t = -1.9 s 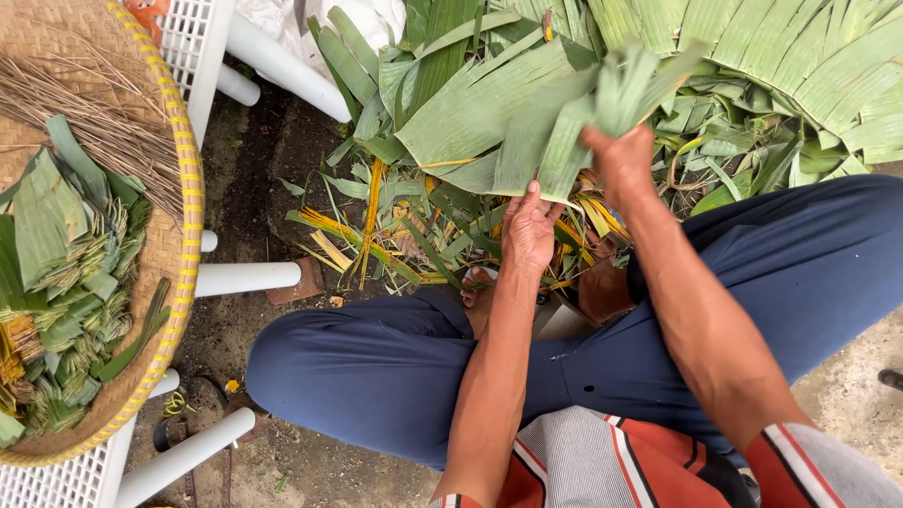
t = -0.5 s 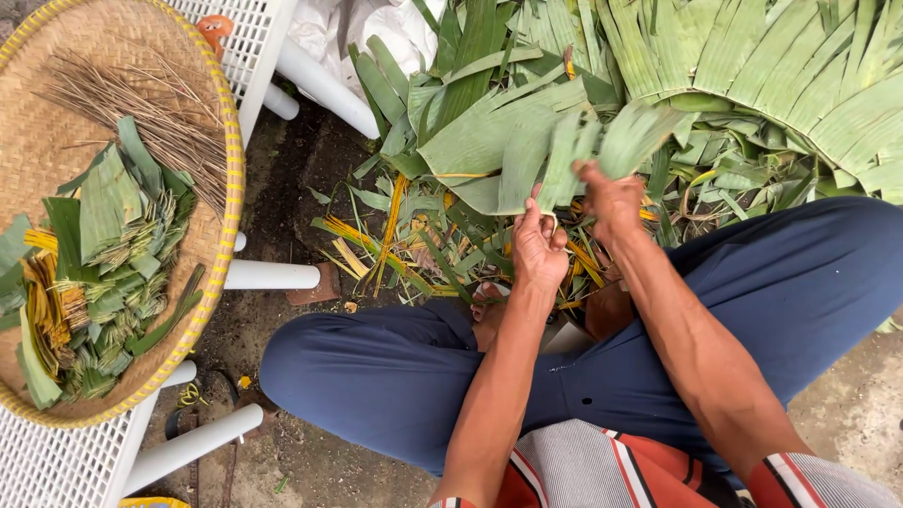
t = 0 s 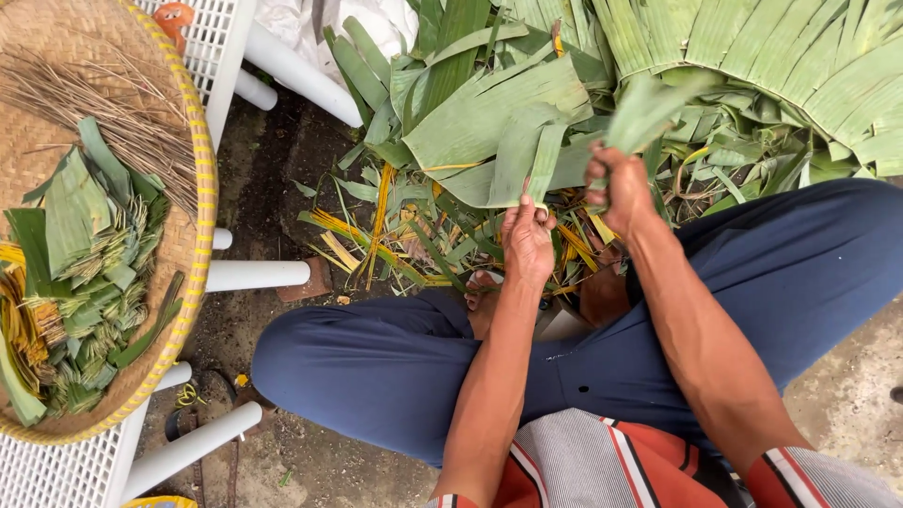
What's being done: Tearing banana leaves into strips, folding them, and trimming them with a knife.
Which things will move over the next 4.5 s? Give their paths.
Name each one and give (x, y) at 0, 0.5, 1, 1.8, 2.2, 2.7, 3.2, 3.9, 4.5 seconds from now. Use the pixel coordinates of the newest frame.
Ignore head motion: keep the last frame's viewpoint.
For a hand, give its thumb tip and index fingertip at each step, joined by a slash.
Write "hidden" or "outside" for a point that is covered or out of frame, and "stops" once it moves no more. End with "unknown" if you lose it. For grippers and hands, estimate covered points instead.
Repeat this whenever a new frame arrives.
bunch of torn banana leaf strips: (642, 116) (574, 145) (577, 136) (575, 136) (575, 143) (572, 143) (672, 80) (580, 170) (592, 166)
left hand: (526, 191)/(529, 203) (520, 191)/(523, 204) (526, 188)/(528, 197) (527, 194)/(525, 190) (526, 196)/(524, 194) (527, 194)/(522, 194) (530, 202)/(531, 198) (497, 199)/(505, 205) (498, 201)/(496, 201)
right hand: (598, 149)/(594, 152) (540, 177)/(551, 189) (548, 182)/(552, 186) (544, 188)/(547, 174) (542, 194)/(543, 179) (541, 193)/(543, 181) (633, 93)/(651, 92) (573, 159)/(557, 172) (547, 185)/(547, 201)

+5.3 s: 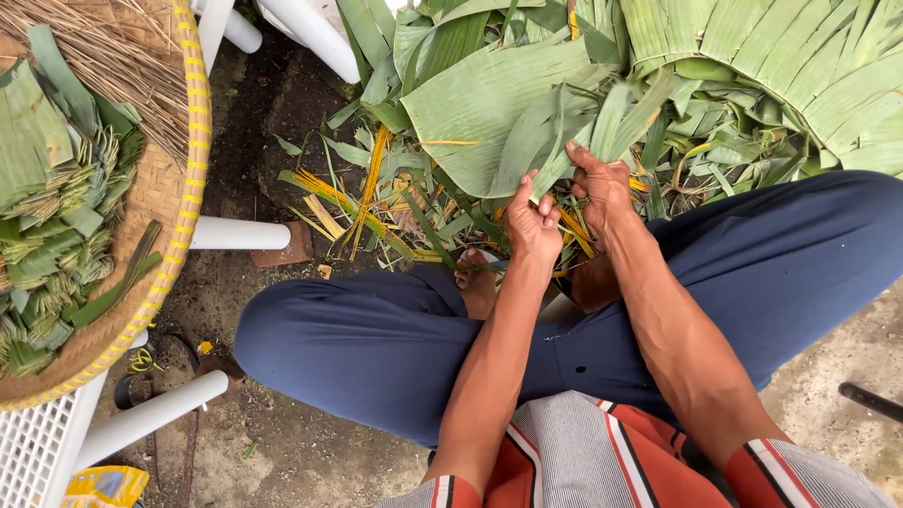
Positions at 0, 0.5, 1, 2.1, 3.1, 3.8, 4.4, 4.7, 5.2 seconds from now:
banana leaf section with thin rib: (494, 124) (509, 127) (502, 119) (504, 118) (515, 115) (534, 111) (530, 112) (532, 111) (515, 116)
bunch of torn banana leaf strips: (621, 124) (728, 111) (653, 140) (602, 151) (669, 133) (653, 111) (650, 110) (644, 112) (698, 78)
left hand: (522, 174)/(532, 170) (518, 185)/(524, 176) (512, 177)/(536, 180) (516, 177)/(529, 174) (518, 163)/(525, 161) (538, 162)/(536, 148) (539, 166)/(537, 153) (536, 164)/(541, 153) (514, 169)/(516, 153)
right hand: (568, 142)/(576, 159) (713, 95)/(707, 101) (611, 125)/(604, 148) (542, 178)/(537, 184) (617, 142)/(611, 150) (579, 149)/(596, 145) (584, 151)/(599, 142) (579, 149)/(595, 149) (703, 66)/(719, 75)

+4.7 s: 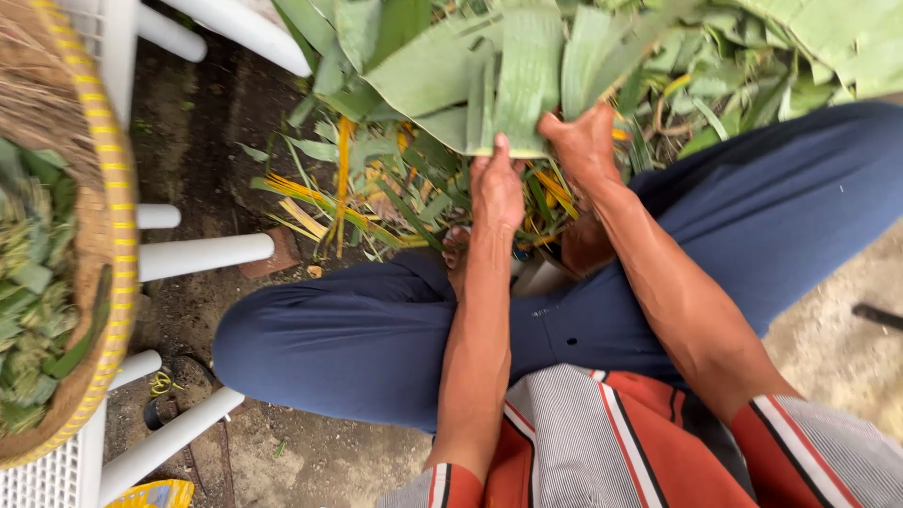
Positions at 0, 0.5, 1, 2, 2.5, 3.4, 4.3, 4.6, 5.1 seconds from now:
banana leaf section with thin rib: (487, 82) (469, 91) (448, 99) (463, 97) (463, 94) (489, 86) stops
bunch of torn banana leaf strips: (604, 63) (662, 13) (570, 51) (630, 29) (591, 80) (612, 64) (605, 67) (589, 75) (586, 71)
left hand: (501, 137)/(505, 125) (476, 148)/(477, 130) (453, 148)/(454, 128) (438, 152)/(464, 146) (454, 162)/(465, 171) (481, 145)/(491, 133) (502, 148)/(507, 145) (497, 143)/(506, 137) (486, 134)/(508, 128)
right hand: (541, 116)/(559, 112) outside/(685, 5) (535, 79)/(540, 91) (575, 44)/(581, 79) (527, 128)/(513, 140) (579, 83)/(565, 97) (556, 100)/(565, 100) (533, 127)/(543, 115) (533, 136)/(542, 117)

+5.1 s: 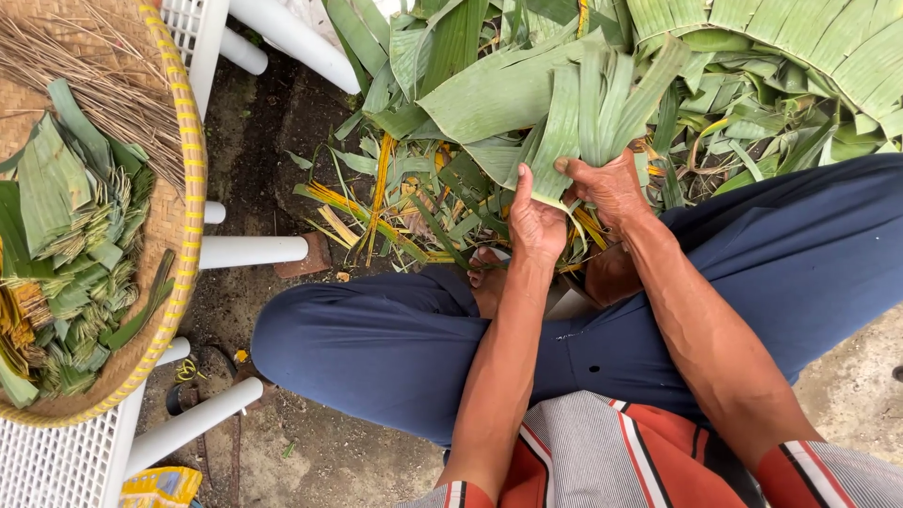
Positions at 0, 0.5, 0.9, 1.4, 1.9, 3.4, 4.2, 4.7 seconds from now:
left hand: (518, 161)/(538, 158) (505, 171)/(535, 157) (528, 166)/(540, 161) (540, 165)/(536, 158) (546, 168)/(538, 157) (521, 164)/(519, 154) (554, 168)/(534, 147) (550, 171)/(531, 151)
right hand: (562, 166)/(572, 150) (559, 161)/(573, 167) (560, 155)/(571, 147) (561, 154)/(573, 142) (565, 156)/(575, 139) (581, 145)/(578, 159) (577, 154)/(582, 157) (576, 156)/(578, 156)

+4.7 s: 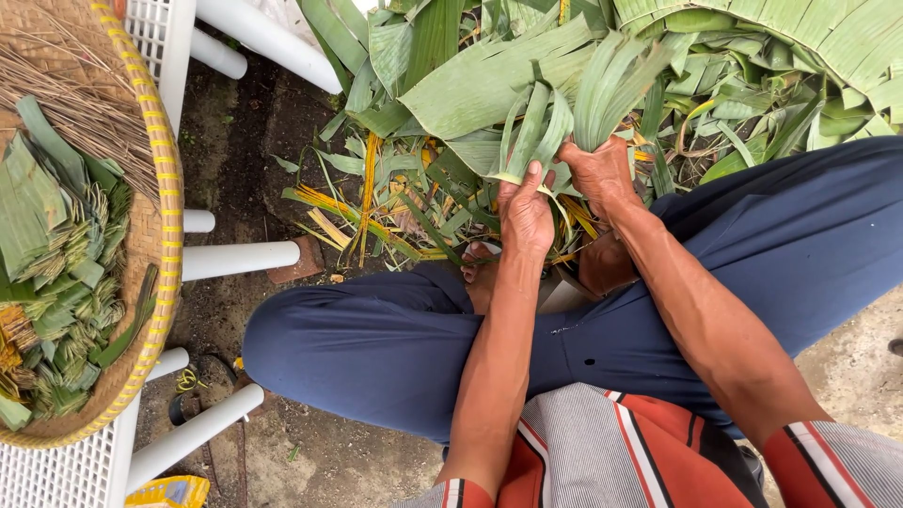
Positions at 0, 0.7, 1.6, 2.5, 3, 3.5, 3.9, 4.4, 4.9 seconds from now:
banana leaf section with thin rib: (505, 110) (502, 120) (497, 122) (513, 117) (504, 121) (498, 115) (503, 109) (510, 100) (522, 94)
bunch of torn banana leaf strips: (610, 96) (810, 49) (709, 74) (625, 110) (683, 81) (633, 103) (594, 102) (649, 91) (898, 44)
left hand: (538, 163)/(518, 144) (512, 165)/(510, 150) (507, 171)/(503, 162) (515, 166)/(545, 178) (485, 170)/(526, 197) (495, 167)/(525, 173) (534, 162)/(571, 159) (502, 144)/(551, 184) (507, 141)/(509, 144)
right hand: (563, 147)/(565, 148) (728, 51)/(724, 53) (619, 90)/(621, 120) (570, 132)/(579, 150) (642, 81)/(641, 87) (591, 107)/(588, 120) (551, 131)/(568, 146) (583, 137)/(599, 134) (886, 28)/(857, 42)

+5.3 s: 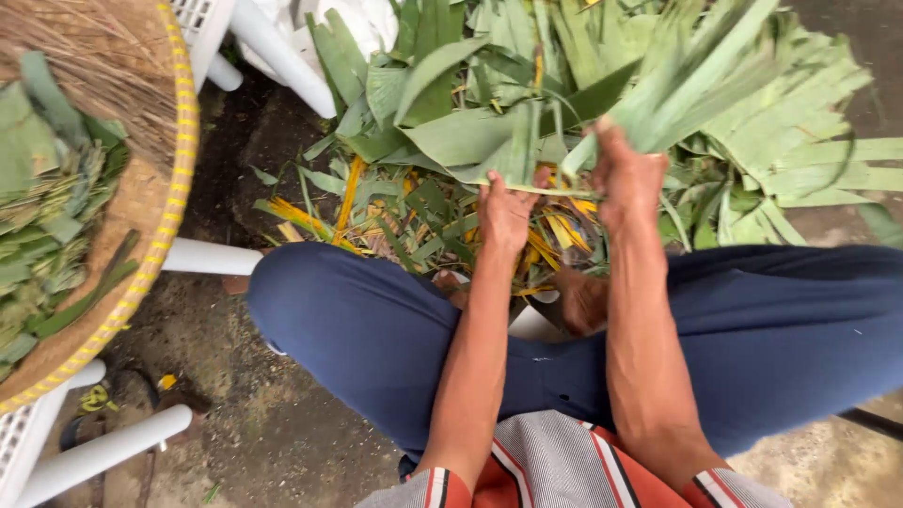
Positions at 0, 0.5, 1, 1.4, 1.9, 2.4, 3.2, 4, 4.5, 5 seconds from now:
banana leaf section with thin rib: (501, 141) (455, 148) (449, 142) (459, 137) (493, 132) (480, 135) (474, 129) (480, 76) (497, 104) (492, 119)
bunch of torn banana leaf strips: (670, 92) (576, 129) (566, 104) (586, 103) (702, 87) (610, 111) (550, 135) (628, 132) (595, 121) (593, 113)
left hand: (492, 174)/(497, 162) (455, 173)/(463, 171) (506, 163)/(488, 155) (515, 170)/(491, 160) (525, 186)/(498, 150) (487, 165)/(497, 148) (480, 157)/(500, 165) (472, 157)/(478, 137) (482, 158)/(492, 144) (514, 173)/(493, 157)
right hand: (607, 119)/(600, 140) (513, 127)/(536, 144) (509, 131)/(527, 121) (525, 130)/(543, 126) (679, 66)/(673, 75) (578, 115)/(567, 118) (511, 188)/(518, 182) (584, 136)/(573, 142) (544, 150)/(552, 151) (535, 150)/(549, 149)

